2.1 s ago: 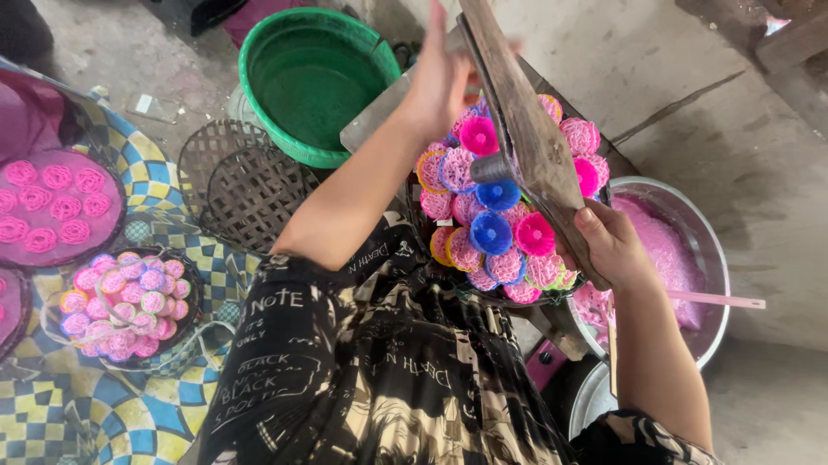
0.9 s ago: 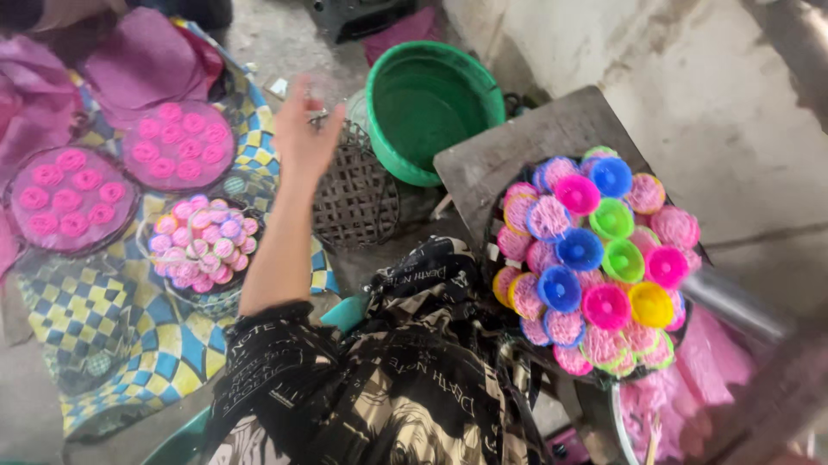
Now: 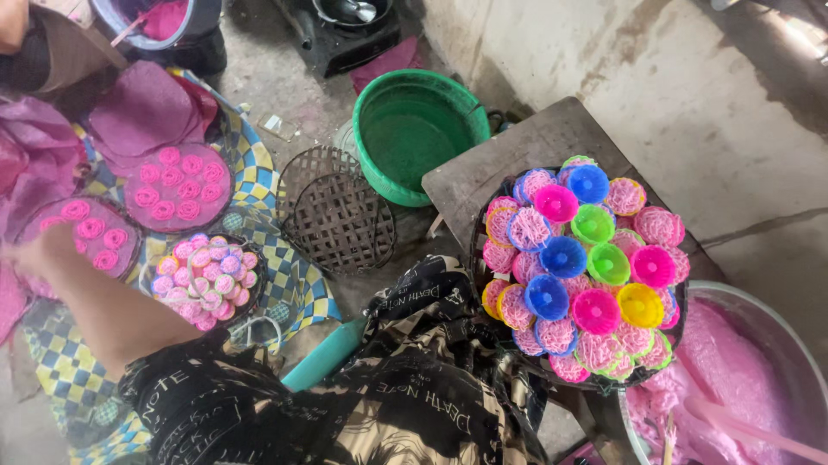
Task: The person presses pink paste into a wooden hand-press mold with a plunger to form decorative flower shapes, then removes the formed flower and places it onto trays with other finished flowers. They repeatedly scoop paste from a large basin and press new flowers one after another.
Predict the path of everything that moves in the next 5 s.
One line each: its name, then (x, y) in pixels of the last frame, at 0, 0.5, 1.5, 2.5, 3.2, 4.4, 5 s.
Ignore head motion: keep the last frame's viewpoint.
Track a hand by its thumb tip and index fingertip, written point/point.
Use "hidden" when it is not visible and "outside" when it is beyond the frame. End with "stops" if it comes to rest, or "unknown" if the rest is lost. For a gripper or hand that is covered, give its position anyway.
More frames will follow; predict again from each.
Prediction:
wooden press mold with metal barrel: (692, 78) (669, 167) (613, 273) (501, 157) (575, 173) (675, 222) (691, 398)
wooden plunger with white piston: (751, 261) (729, 174) outside (553, 213) (617, 292) (708, 377) (617, 436)
wooden paste spatula: (669, 437) (669, 437) (669, 437) outside (601, 428) (603, 441) outside
left hand: (72, 219)/outside (683, 153)/(669, 101) (628, 287)/(694, 231) (512, 155)/(517, 126) (602, 194)/(601, 159) (670, 297)/(695, 263) (678, 407)/(703, 392)
right hand: (804, 416)/(762, 387) (687, 256)/(673, 229) outside outside (598, 433)/(597, 426) (603, 449)/(599, 445) outside

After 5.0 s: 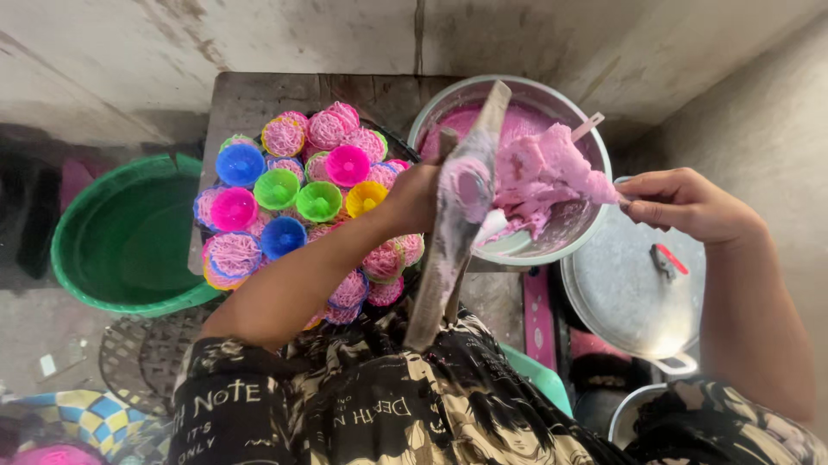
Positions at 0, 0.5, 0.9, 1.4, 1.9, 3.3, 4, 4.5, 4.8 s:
wooden press mold with metal barrel: (463, 191) (490, 175) (497, 169) (490, 158) (495, 132) (482, 122) (241, 116) (242, 222) (257, 212)
wooden plunger with white piston: (459, 265) (465, 223) (464, 220) (460, 220) (468, 98) (483, 202) (426, 230) (340, 145) (241, 173)
wooden paste spatula: (608, 194) (629, 180) (643, 147) (632, 155) (556, 142) (573, 144) (536, 233) stops
left hand: (463, 206)/(464, 179) (487, 187)/(485, 164) (478, 171)/(476, 156) (481, 169)/(475, 149) (490, 133)/(485, 117) (479, 118)/(481, 107) (306, 180)/(318, 122) (262, 242)/(231, 187) (253, 229)/(241, 213)
right hand: (628, 214)/(607, 201) (555, 176)/(543, 167) (664, 164)/(686, 142) (549, 163)/(554, 149) (570, 157)/(571, 147) (576, 163)/(587, 151) (483, 249)/(465, 173) (337, 229)/(355, 58) (305, 259)/(211, 173)

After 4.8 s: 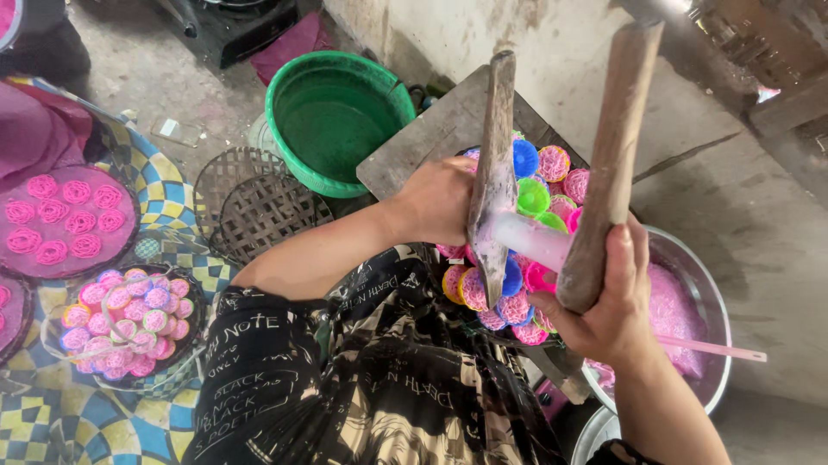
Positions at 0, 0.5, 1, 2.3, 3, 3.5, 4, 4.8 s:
wooden press mold with metal barrel: (492, 217) (498, 212) (548, 234) (537, 213) (537, 227) (541, 228) (533, 219) (586, 197)
wooden plunger with white piston: (593, 226) (559, 212) (649, 225) (609, 207) (583, 214) (586, 220) (571, 209) (625, 194)
left hand: (478, 224)/(480, 208) (493, 224)/(490, 206) (538, 75)/outside (491, 4)/(563, 12) (467, 57)/(507, 59) (479, 60)/(526, 63) (474, 50)/(510, 60) (565, 199)/(570, 177)
right hand: (531, 293)/(624, 233) (539, 300)/(573, 206) (696, 315)/(576, 282) (675, 289)/(595, 268) (638, 269)/(604, 285) (633, 279)/(619, 301) (614, 272)/(608, 282) (614, 264)/(583, 277)

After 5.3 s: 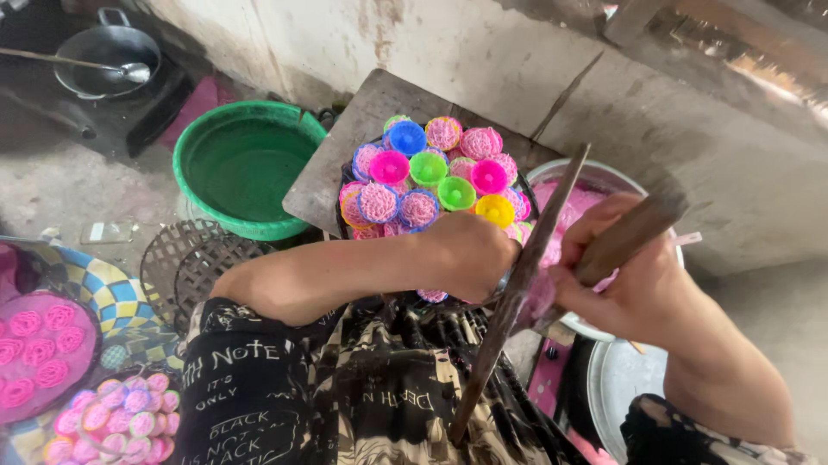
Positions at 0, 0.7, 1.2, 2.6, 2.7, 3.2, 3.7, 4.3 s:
wooden press mold with metal barrel: (515, 291) (392, 183) (365, 155) (503, 171) (496, 172) (534, 235) (576, 252) (583, 249)
wooden plunger with white piston: (602, 258) (551, 224) (488, 209) (591, 231) (588, 231) (546, 293) (537, 289) (545, 292)
wooden paste spatula: (634, 345) (634, 345) (610, 331) (564, 318) (575, 323) (715, 323) (740, 289) (729, 293)
left hand: (486, 274)/(491, 259) (443, 212)/(438, 195) (408, 181)/(397, 145) (539, 216)/(546, 187) (537, 217)/(540, 190) (538, 257)/(540, 234) (564, 262)/(562, 243) (571, 258)/(568, 237)
right hand: (556, 271)/(579, 268) (607, 296)/(625, 252) (613, 339)/(604, 335) (556, 330)/(554, 323) (574, 339)/(568, 329) (738, 346)/(699, 335) (652, 270)/(659, 260) (770, 321)/(769, 302)

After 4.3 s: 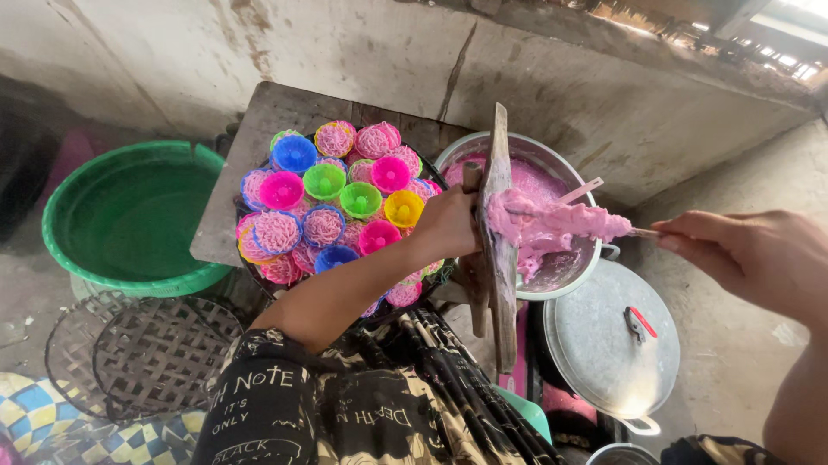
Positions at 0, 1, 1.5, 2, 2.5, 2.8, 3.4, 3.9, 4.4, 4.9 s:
wooden press mold with metal barrel: (498, 220) (499, 227) (457, 176) (474, 197) (465, 185) (472, 195) (368, 123) (321, 238) (362, 195) (318, 200)
wooden plunger with white piston: (475, 271) (467, 281) (488, 250) (451, 158) (485, 227) (449, 156) (467, 232) (456, 194) (427, 152) (410, 157)
wooden paste spatula: (627, 230) (645, 231) (646, 204) (555, 243) (537, 261) (538, 242) hidden hidden (467, 290) (467, 290)
left hand: (489, 232)/(483, 211) (480, 231)/(479, 220) (467, 190)/(461, 172) (473, 204)/(470, 187) (462, 200)/(458, 181) (462, 202)/(461, 184) (427, 163)/(433, 125) (328, 258)/(337, 207) (338, 214)/(335, 190) (297, 225)/(324, 115)
right hand: (666, 247)/(662, 229) (604, 221)/(618, 226) (659, 220)/(667, 204) (566, 255)/(569, 237) (548, 261)/(560, 250) (545, 254)/(556, 242) (527, 283)/(505, 233) (447, 261)/(482, 142) (412, 238)/(430, 134) (474, 271)/(385, 239)

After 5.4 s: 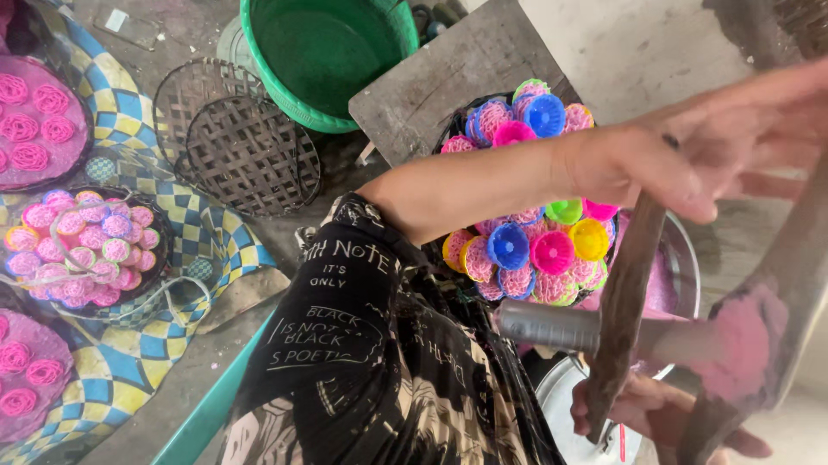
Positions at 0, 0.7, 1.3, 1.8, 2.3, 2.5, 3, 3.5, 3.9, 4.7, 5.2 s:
wooden press mold with metal barrel: (616, 329) (565, 268) (579, 269) (577, 245) (563, 233) (600, 257) (572, 265) (583, 269) (573, 254) (471, 207) (455, 279)
wooden plunger with white piston: (757, 342) (656, 274) (649, 273) (636, 248) (619, 244) (662, 273) (620, 277) (625, 277) (608, 262) (505, 216) (429, 208)
left hand: (670, 189)/(800, 91) (569, 64)/(630, 85) (570, 69)/(619, 83) (569, 46)/(603, 70) (584, 47)/(595, 92) (653, 78)/(669, 125) (601, 90)/(602, 135) (602, 90)/(641, 116) (606, 94)/(592, 132) (507, 231)/(516, 190) (440, 213)/(451, 166)
right hand: (774, 447)/(599, 383) (697, 380)/(591, 320) (679, 370)/(610, 312) (659, 337)/(613, 298) (646, 330)/(581, 304) (685, 352)/(615, 318) (640, 338)/(599, 342) (646, 340)/(621, 332) (624, 324)/(609, 315) (551, 253)/(557, 231) (524, 261)/(537, 230)

